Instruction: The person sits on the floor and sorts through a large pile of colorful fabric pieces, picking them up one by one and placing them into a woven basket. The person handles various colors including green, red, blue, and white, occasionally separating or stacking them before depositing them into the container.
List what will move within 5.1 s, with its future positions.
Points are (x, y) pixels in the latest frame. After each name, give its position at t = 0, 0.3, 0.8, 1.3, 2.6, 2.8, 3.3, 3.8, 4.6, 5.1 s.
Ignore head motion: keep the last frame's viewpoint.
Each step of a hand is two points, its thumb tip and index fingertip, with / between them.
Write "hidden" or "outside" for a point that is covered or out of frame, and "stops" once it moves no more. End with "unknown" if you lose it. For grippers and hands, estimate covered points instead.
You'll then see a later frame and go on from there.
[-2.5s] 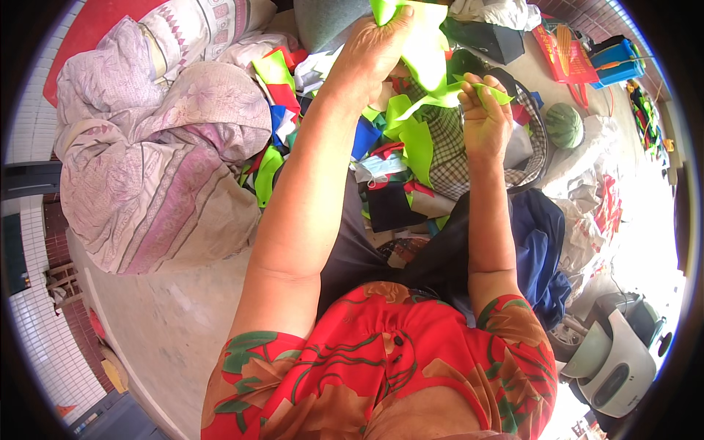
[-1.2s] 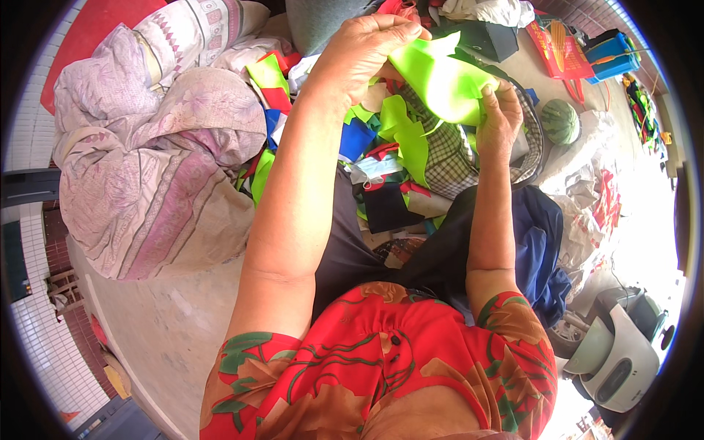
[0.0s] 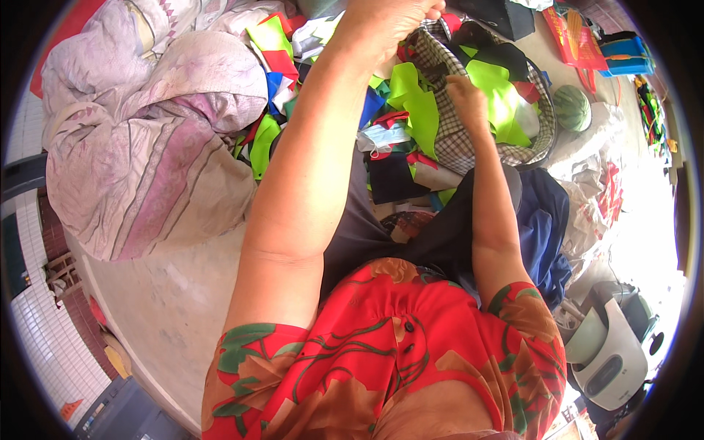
bunch of neon green fabric pieces: hidden (350, 65) (350, 65) (357, 51) (487, 90) (490, 83) (490, 75) (498, 76) (482, 73) (482, 78)
left hand: outside (507, 57)/(505, 60) (511, 119)/(508, 111) (507, 119)/(501, 108) (519, 71)/(489, 56) (505, 60)/(498, 53) (497, 59)/(494, 48) (519, 100)/(513, 65) (498, 46)/(493, 40) (494, 53)/(484, 49)
right hand: (451, 86)/(451, 77) (415, 102)/(421, 91) (356, 98)/(358, 55) (365, 74)/(357, 57) (519, 89)/(506, 68) (497, 87)/(498, 65) (498, 77)/(537, 63) (510, 77)/(507, 62) (522, 77)/(518, 55) (512, 82)/(509, 59)

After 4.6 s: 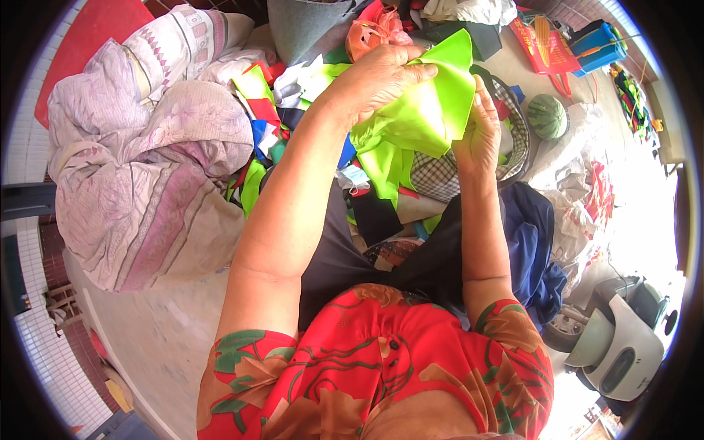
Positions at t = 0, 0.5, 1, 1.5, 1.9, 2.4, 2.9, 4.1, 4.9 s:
bunch of neon green fabric pieces: (431, 101) (430, 106) (478, 94) (471, 125) stops
bunch of neon green fabric scraps: (385, 167) (385, 167) (385, 167) (385, 167) (385, 167) (376, 148) (370, 150) (374, 138) (400, 116)
left hand: (439, 73)/(438, 67) (439, 80)/(434, 78) (430, 60)/(423, 57) (425, 46)/(418, 53) (420, 41)/(411, 42) (418, 44)/(410, 53) (395, 35)/(390, 42) (433, 79)/(417, 64) (405, 37)/(408, 39)
right hand: (474, 96)/(469, 76) (459, 104)/(456, 82) (509, 94)/(516, 86) (438, 116)/(440, 108) (378, 152)/(371, 121) (371, 180)/(368, 160) (393, 127)/(400, 115) (441, 116)/(436, 94) (430, 118)/(429, 108)

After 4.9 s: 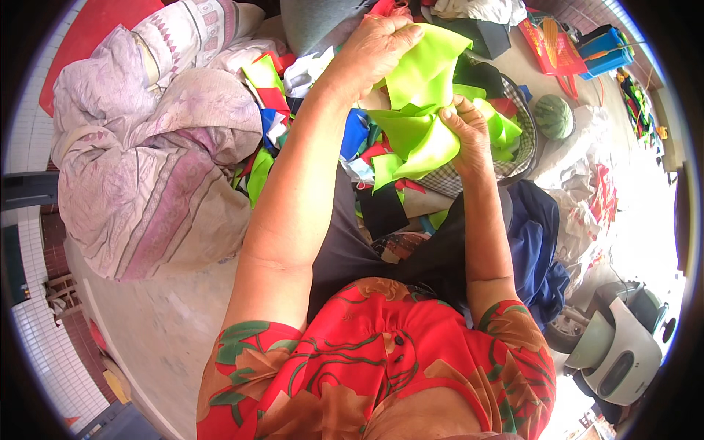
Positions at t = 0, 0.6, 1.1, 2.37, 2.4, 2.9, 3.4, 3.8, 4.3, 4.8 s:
bunch of neon green fabric scraps: (424, 99) (424, 80) (441, 92) (508, 95) (512, 86) (486, 115) stops
blue fabric piece: (354, 132) (354, 132) (354, 132) (354, 132) (354, 132) (354, 132) (354, 132) (354, 132) (354, 132) (360, 149)
neon green fabric panel: hidden hidden hidden hidden hidden hidden (343, 122) (343, 122) (343, 122) (352, 138)
left hand: (423, 29)/(424, 32) (404, 12)/(410, 17) (429, 34)/(434, 42) (450, 54)/(436, 50) (448, 51)/(434, 47) (438, 42)/(427, 44) (470, 108)/(465, 106) (474, 134)/(473, 127) (481, 139)/(482, 135) (481, 137)/(477, 132)
right hand: (444, 110)/(442, 100) (450, 108)/(468, 84) (463, 100)/(465, 93) (557, 58)/(552, 50) (563, 52)/(558, 46) (420, 157)/(411, 149) (414, 159)/(411, 155) (408, 167)/(405, 163) (398, 160)/(396, 157) (367, 133)/(360, 130)

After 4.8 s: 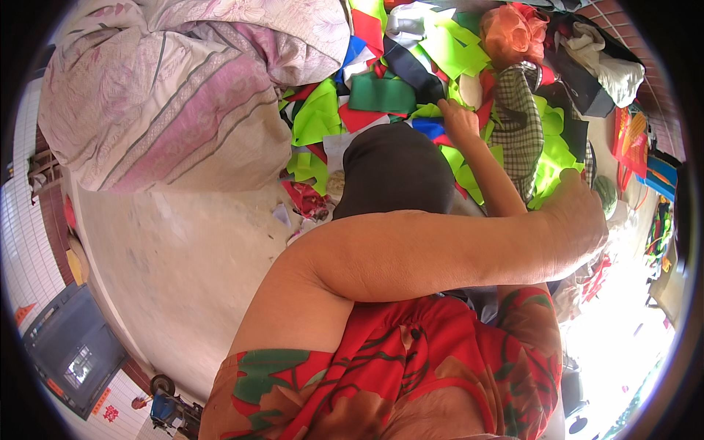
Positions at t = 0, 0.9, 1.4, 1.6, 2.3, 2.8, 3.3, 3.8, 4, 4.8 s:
blue fabric piece: (429, 126) (422, 123) (561, 170) (585, 173) (592, 211) (531, 140) (580, 179) (607, 189) (607, 188) (610, 150)
neon green fabric panel: (427, 111) (434, 115) (540, 119) (596, 128) (588, 192) (627, 145) (615, 173) (606, 200) (617, 187) (627, 176)
dark green fabric piece: (382, 93) (427, 94) (505, 172) (525, 139) (466, 172) (478, 121) stops
left hand: (574, 232)/(573, 223) (573, 221)/(574, 212) (590, 157)/(583, 139) (592, 127)/(567, 102) (591, 155)/(598, 151) (606, 63)/(578, 77) (612, 63)/(596, 78) (611, 115)/(593, 121) (617, 131)/(596, 142) (623, 101)/(608, 95)
right hand: (445, 115)/(439, 108) (435, 133)/(434, 114) (572, 166)/(559, 134) (584, 181)/(570, 145) (572, 183)/(560, 145) (518, 136)/(519, 125) (564, 164)/(557, 137) (576, 172)/(572, 151) (573, 161)/(565, 139) (601, 156)/(609, 157)

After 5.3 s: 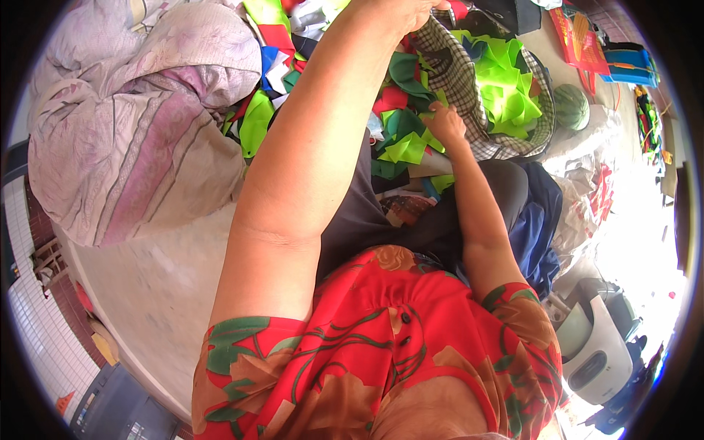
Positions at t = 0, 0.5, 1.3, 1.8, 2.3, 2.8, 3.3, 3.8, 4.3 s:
dark green fabric piece: (408, 77) (408, 77) (408, 77) (411, 78) (424, 68) (470, 61) (485, 44) (501, 59) (501, 54)
neon green fabric piece: (431, 132) (432, 126) (413, 117) (402, 109) (396, 93) (497, 103) (515, 81) (514, 104) (514, 104)
left hand: outside outside outside outside outside (521, 43)/(496, 35) (498, 29)/(497, 22) (501, 6)/(496, 10) (499, 4)/(490, 11)
right hand: (427, 118)/(435, 108) (436, 117)/(445, 109) (418, 130)/(419, 127) (413, 117)/(425, 96) (420, 94)/(409, 70) (533, 109)/(502, 67) (558, 85)/(569, 71) (515, 59)/(519, 51) (404, 139)/(401, 105)

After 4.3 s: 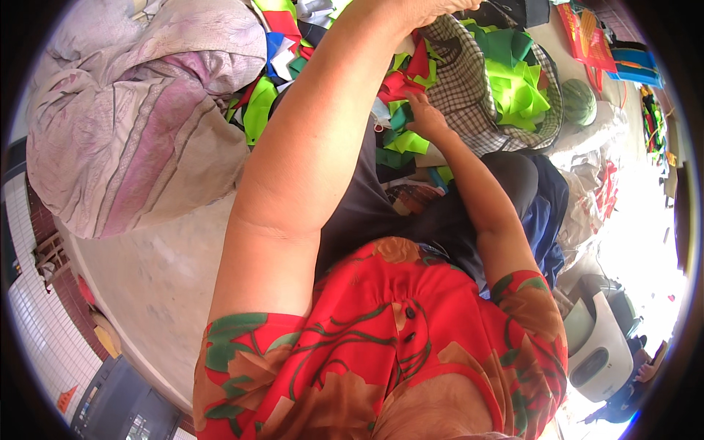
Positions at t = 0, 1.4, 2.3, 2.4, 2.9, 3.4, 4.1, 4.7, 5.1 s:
green fabric strip: (398, 119) (449, 72) (415, 134) (407, 111) (479, 99) (489, 107) (506, 99) (527, 118) (530, 126)
red fabric piece: (400, 85) (438, 49) (404, 110) (414, 77) (532, 58) (509, 10) (530, 34) (524, 51) (517, 56)
small neon green fabric scrap: hidden hidden hidden (399, 65) (536, 25) outside outside outside outside
light blue face mask: (381, 111) (476, 46) (411, 95) (437, 66) (488, 65) (583, 79) (594, 82) (607, 91) (602, 84)
left hand: outside outside outside outside (520, 55)/(504, 23) outside (519, 26)/(504, 15) (533, 29)/(512, 15) (526, 34)/(508, 15)
right hand: (409, 128)/(406, 93) (454, 50)/(454, 49) (423, 111)/(416, 95) (427, 86)/(424, 70) (521, 63)/(499, 33) (527, 66)/(513, 40) (524, 58)/(521, 40) (541, 68)/(528, 63) (543, 62)/(516, 31)

